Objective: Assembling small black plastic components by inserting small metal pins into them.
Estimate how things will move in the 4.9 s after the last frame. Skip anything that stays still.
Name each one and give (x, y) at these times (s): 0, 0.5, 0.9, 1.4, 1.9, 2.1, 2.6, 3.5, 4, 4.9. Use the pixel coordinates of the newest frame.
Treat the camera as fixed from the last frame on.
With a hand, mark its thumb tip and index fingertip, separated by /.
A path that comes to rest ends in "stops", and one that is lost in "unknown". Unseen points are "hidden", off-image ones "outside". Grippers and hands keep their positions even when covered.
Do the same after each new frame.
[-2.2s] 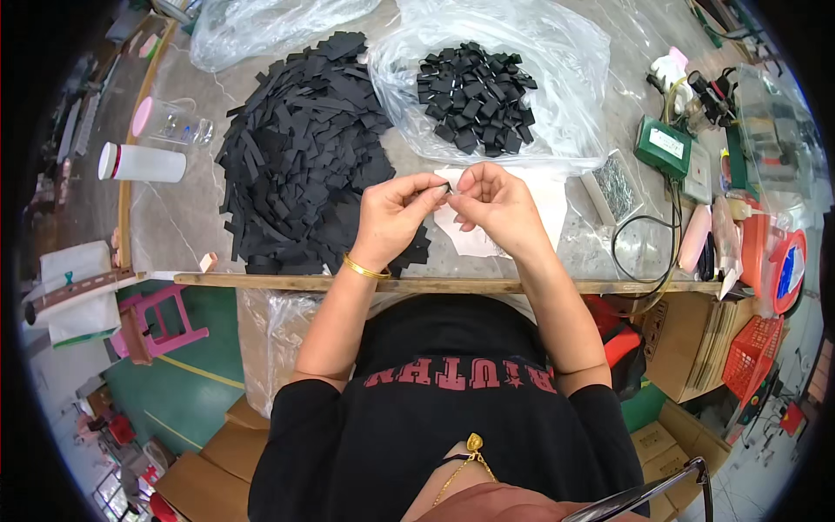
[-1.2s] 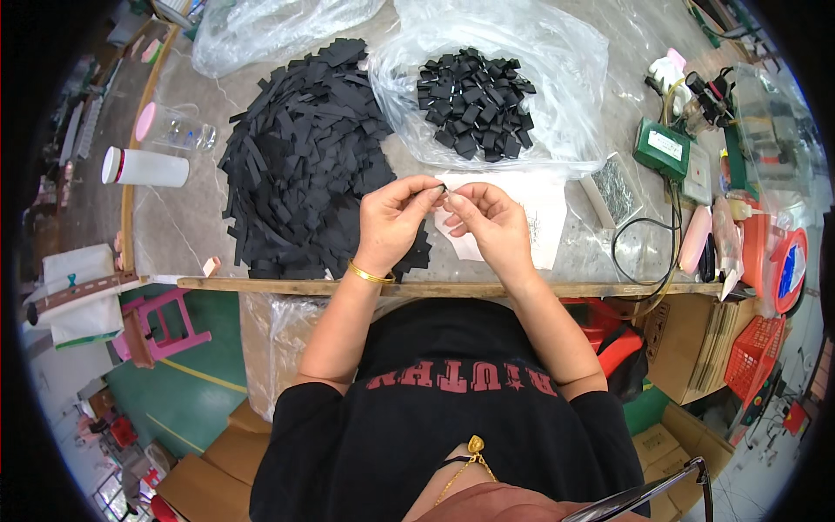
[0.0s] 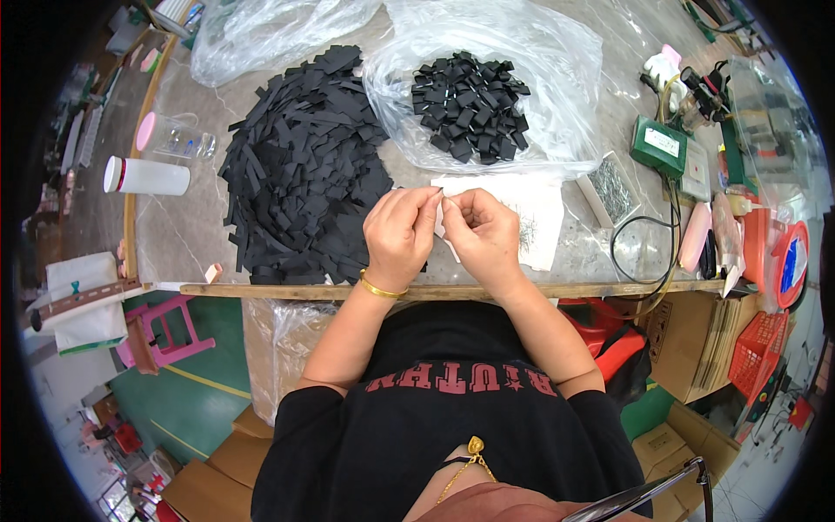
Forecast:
black fabric strip: (436, 190) (438, 190) (437, 194) (442, 198) (442, 189) (448, 189) (461, 189) hidden hidden hidden
small metal safety pin: (444, 198) (445, 198) (445, 199) (445, 196) (445, 193) (450, 193) (463, 193) hidden hidden hidden
left hand: (435, 195)/(429, 191) (427, 189)/(432, 183) (426, 195)/(432, 186) (432, 199)/(436, 192) (432, 197)/(441, 186) (437, 196)/(446, 187) (457, 197)/(460, 188) (426, 155)/(424, 140) (423, 168)/(424, 158) (435, 180)/(438, 171)
right hand: (447, 205)/(448, 211) (454, 204)/(450, 207) (456, 203)/(449, 206) (454, 202)/(447, 205) (459, 201)/(446, 188) (461, 202)/(451, 188) (474, 195)/(463, 190) (530, 205)/(524, 201) (532, 208)/(528, 205) (538, 212)/(534, 210)

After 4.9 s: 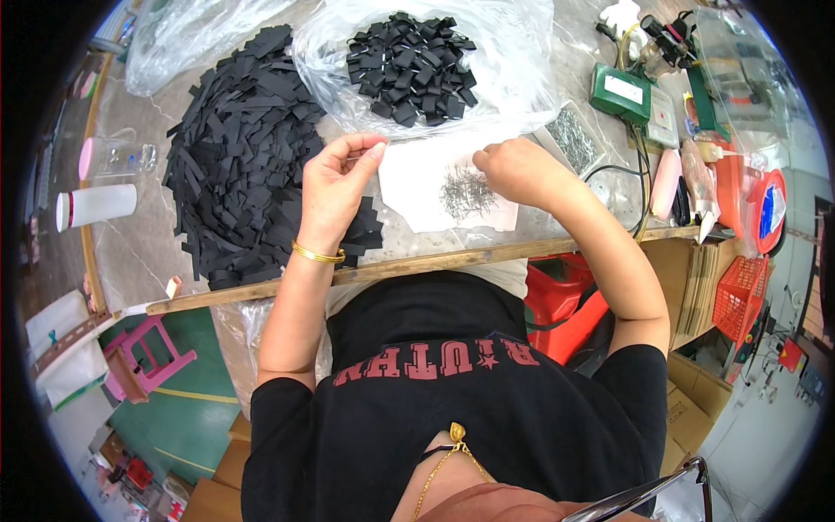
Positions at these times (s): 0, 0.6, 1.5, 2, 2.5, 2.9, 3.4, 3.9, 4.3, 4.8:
small metal safety pin: hidden (468, 183) (458, 184) (456, 190) (448, 178) (438, 175) (425, 171) (421, 179) (419, 181) (423, 187)
left hand: (378, 149)/(381, 139) (462, 193)/(464, 181) (452, 174)/(454, 173) (442, 170)/(442, 171) (410, 169)/(404, 162) (435, 195)/(444, 173) (419, 178)/(418, 173) (412, 173)/(417, 175) (414, 176)/(417, 175) (375, 180)/(372, 181)
right hand: (496, 170)/(491, 168) (479, 181)/(476, 178) (465, 192)/(463, 180) (463, 191)/(458, 186) (456, 184)/(452, 178) (444, 176)/(441, 165) (429, 184)/(427, 175) (430, 193)/(429, 170) (428, 189)/(429, 168) (429, 194)/(426, 183)

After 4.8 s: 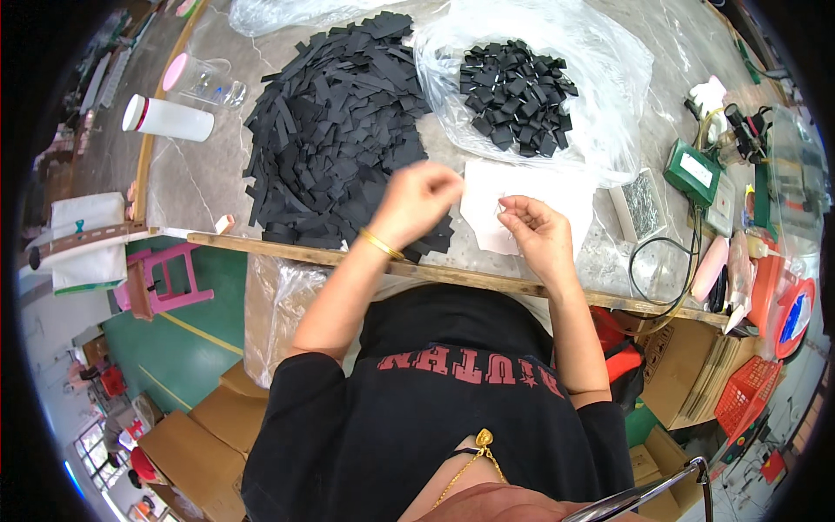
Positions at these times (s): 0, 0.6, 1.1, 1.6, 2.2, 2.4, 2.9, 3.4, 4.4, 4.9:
black fabric strip: hidden hidden (426, 156) (470, 153) (472, 156) (471, 158) (476, 174) (481, 146) (470, 150) (475, 157)
small metal safety pin: (500, 209) (492, 206) hidden hidden hidden hidden hidden hidden (472, 160) (477, 162)
left hand: (459, 188)/(455, 188) (415, 183)/(412, 172) (423, 140)/(425, 138) (458, 155)/(463, 149) (460, 160)/(465, 151) (461, 161)/(466, 152) (469, 168)/(473, 163) (479, 153)/(483, 141) (464, 152)/(467, 143) (465, 156)/(469, 148)
right hand: (504, 217)/(503, 206) (498, 213)/(495, 207) (465, 197)/(461, 188) (480, 171)/(476, 167) (480, 169)/(480, 168) (481, 172)/(481, 169) (487, 163)/(486, 156) (494, 146)/(492, 138) (483, 162)/(481, 162) (488, 165)/(484, 165)

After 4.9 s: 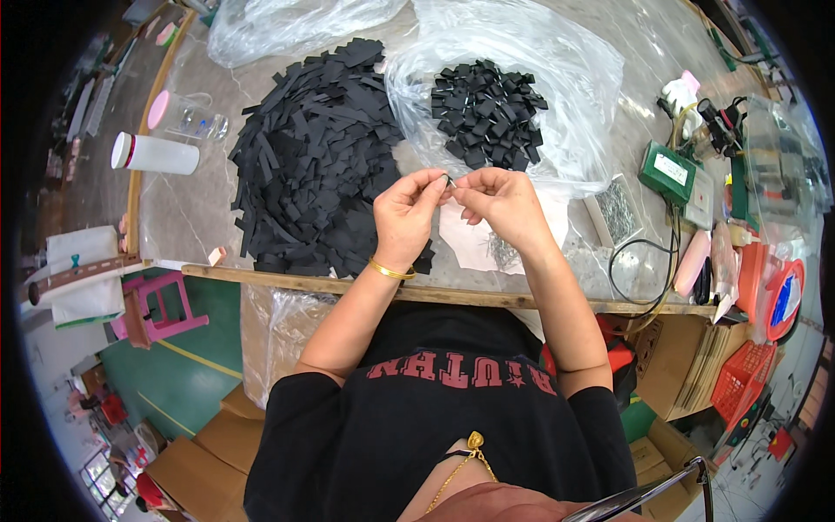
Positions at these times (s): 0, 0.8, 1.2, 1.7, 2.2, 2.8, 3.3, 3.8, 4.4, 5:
black fabric strip: (449, 181) (450, 179) (450, 182) (453, 190) (454, 187) (459, 188) (452, 185) (464, 190) hidden hidden
left hand: (440, 182)/(442, 173) (442, 182)/(443, 173) (442, 180)/(447, 175) (444, 188)/(451, 182) (447, 188)/(451, 182) (449, 188)/(453, 183) (447, 193)/(450, 181) (455, 197)/(462, 186) (479, 118)/(474, 108) (464, 222)/(459, 216)
right hand: (461, 189)/(458, 189) (460, 188)/(462, 190) (462, 187)/(463, 188) (466, 191)/(465, 192) (469, 190)/(466, 194) (470, 185)/(467, 190) (471, 187)/(466, 189) (479, 193)/(464, 186) (509, 176)/(502, 172) (493, 221)/(496, 218)

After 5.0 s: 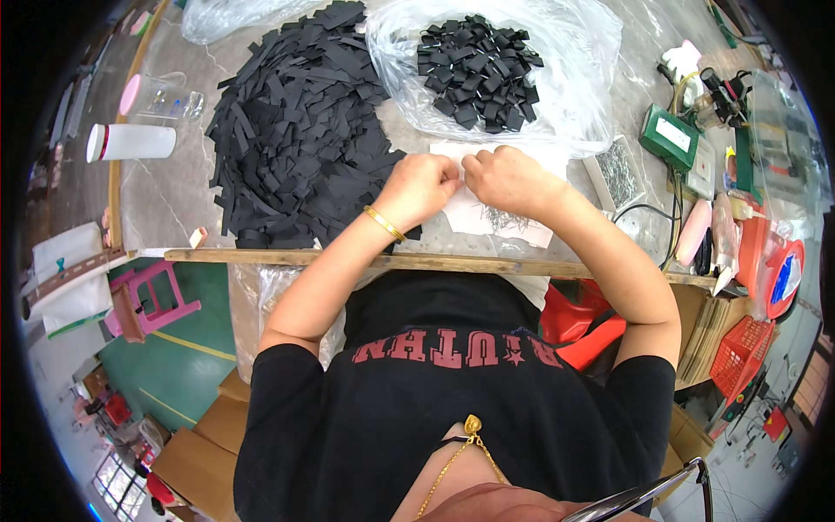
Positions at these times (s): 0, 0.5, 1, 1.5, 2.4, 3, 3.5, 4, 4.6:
black fabric strip: hidden hidden hidden hidden hidden hidden hidden (415, 154) (440, 152)
left hand: (455, 183)/(449, 177) (453, 180)/(447, 177) (462, 167)/(462, 164) (461, 167)/(462, 164) (457, 160)/(464, 164) (468, 175)/(471, 172) (387, 154)/(382, 147) (409, 144)/(414, 136) (429, 157)/(434, 147)
right hand: (486, 181)/(489, 179) (486, 176)/(487, 176) (471, 172)/(468, 175) (468, 172)/(468, 174) (475, 176)/(478, 166) (480, 179)/(484, 173) (466, 182)/(463, 178) (435, 189)/(429, 180) (450, 168)/(448, 165)

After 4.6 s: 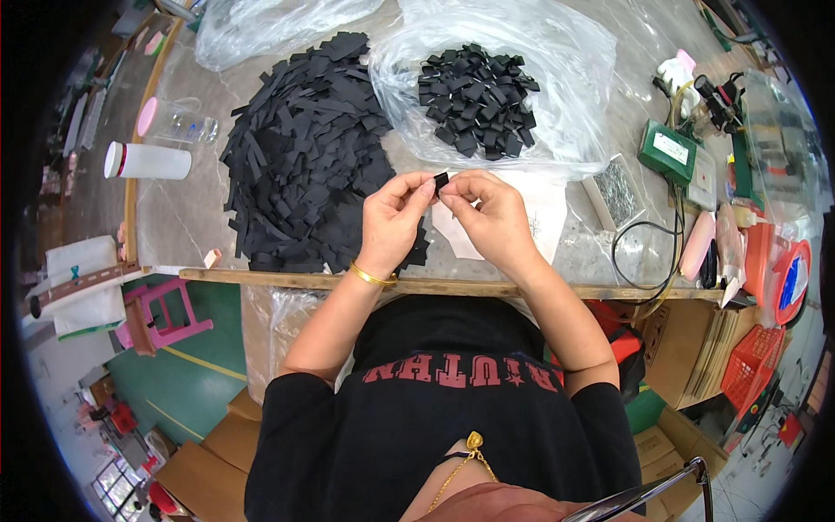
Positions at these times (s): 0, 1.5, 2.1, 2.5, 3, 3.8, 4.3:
left hand: (431, 187)/(436, 177) (446, 177)/(448, 168) (437, 178)/(441, 170) (439, 184)/(443, 174) (440, 187)/(444, 177) stops
right hand: (451, 197)/(449, 194) (461, 172)/(459, 167) (458, 185)/(457, 180) (461, 190)/(464, 183) (466, 192)/(466, 184) (469, 194)/(473, 184) unknown

